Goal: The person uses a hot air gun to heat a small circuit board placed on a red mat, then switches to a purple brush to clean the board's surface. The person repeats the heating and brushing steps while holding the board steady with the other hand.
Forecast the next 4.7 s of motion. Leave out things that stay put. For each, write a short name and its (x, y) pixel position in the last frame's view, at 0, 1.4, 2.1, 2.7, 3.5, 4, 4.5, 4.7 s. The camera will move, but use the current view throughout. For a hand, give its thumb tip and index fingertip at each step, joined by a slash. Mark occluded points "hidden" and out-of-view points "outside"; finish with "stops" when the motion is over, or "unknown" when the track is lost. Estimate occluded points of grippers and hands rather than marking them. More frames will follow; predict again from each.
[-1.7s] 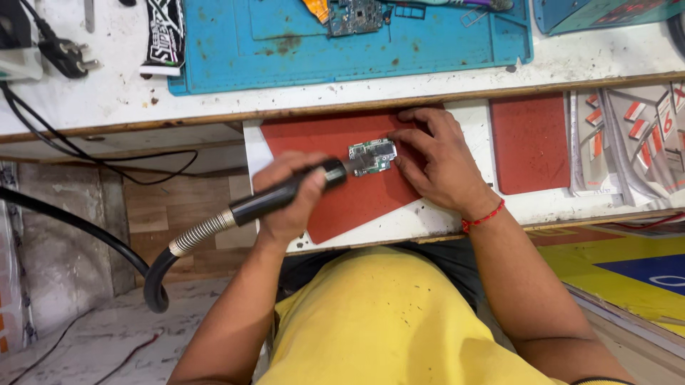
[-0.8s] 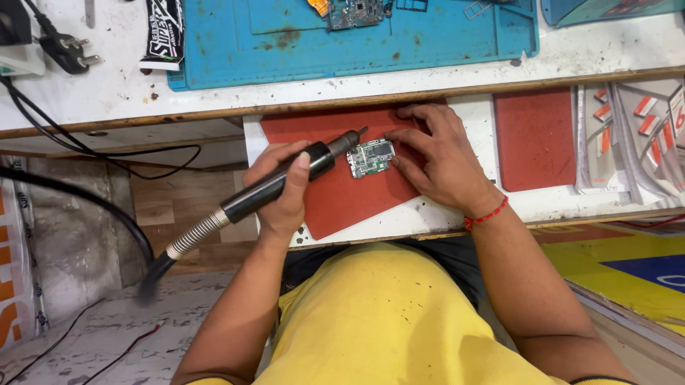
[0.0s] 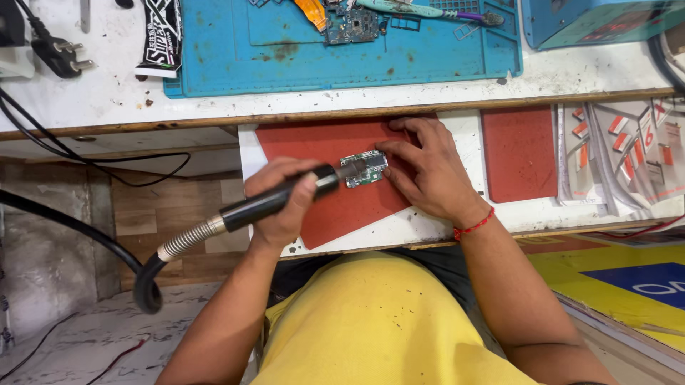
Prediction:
black hot air gun: (273, 199) (271, 196) (272, 197) (276, 208) (269, 215) (264, 208) (265, 206) (259, 205)
small green circuit board: (364, 168) (368, 169) (367, 169) (368, 170) (374, 171) (380, 170) (376, 168) (375, 166)
left hand: (309, 173)/(310, 161) (313, 177)/(313, 164) (316, 182)/(316, 167) (316, 186)/(316, 171) (308, 189)/(311, 177) (302, 186)/(304, 174) (306, 187)/(307, 171) (299, 187)/(302, 175)
right hand: (389, 171)/(382, 145) (389, 171)/(385, 145) (388, 173)/(384, 147) (390, 175)/(389, 149) (389, 188)/(380, 151) (394, 185)/(387, 154) stops

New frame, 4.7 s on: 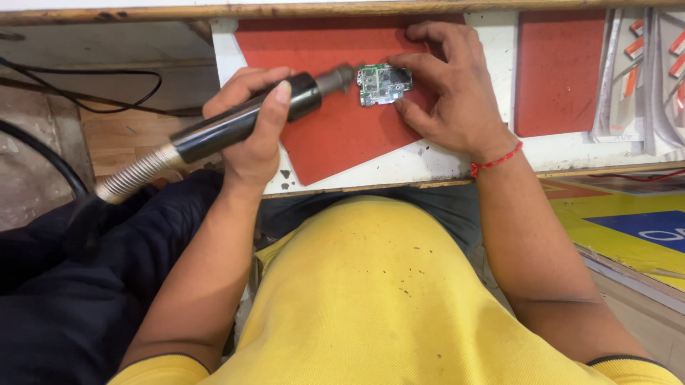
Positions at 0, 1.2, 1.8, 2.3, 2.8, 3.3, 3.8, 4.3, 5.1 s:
black hot air gun: (242, 121) (253, 127) (260, 128) (256, 121) (258, 126) (267, 132) (266, 129) (260, 122) (256, 130)
small green circuit board: (383, 83) (372, 94) (370, 97) (371, 95) (372, 86) (367, 87) (370, 94) (376, 96) (379, 93)
left hand: (290, 99)/(295, 86) (306, 99)/(304, 82) (308, 105)/(308, 86) (310, 103)/(308, 86) (310, 103)/(305, 83) (317, 108)/(314, 87) (316, 111)/(315, 91) (312, 103)/(312, 87) (306, 111)/(308, 91)

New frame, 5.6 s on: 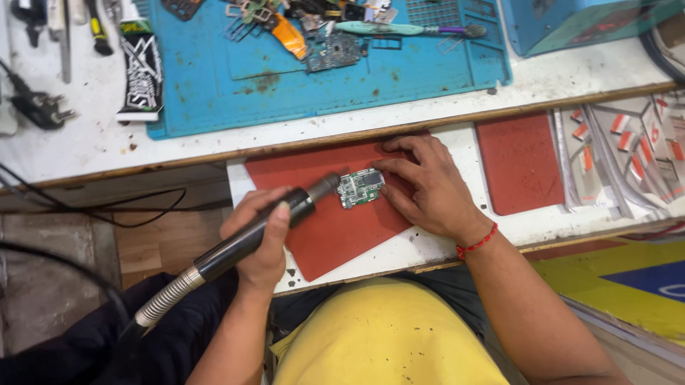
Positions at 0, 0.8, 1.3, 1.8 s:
black hot air gun: (252, 235) (292, 251) outside outside
small green circuit board: (361, 187) (348, 191) (338, 193) (338, 193)
left hand: (293, 212)/(295, 195) (293, 269)/(273, 208) outside outside/(21, 133)
right hand: (385, 189)/(377, 166) (349, 224)/(317, 184) (390, 218)/(422, 176) (408, 241)/(439, 207)

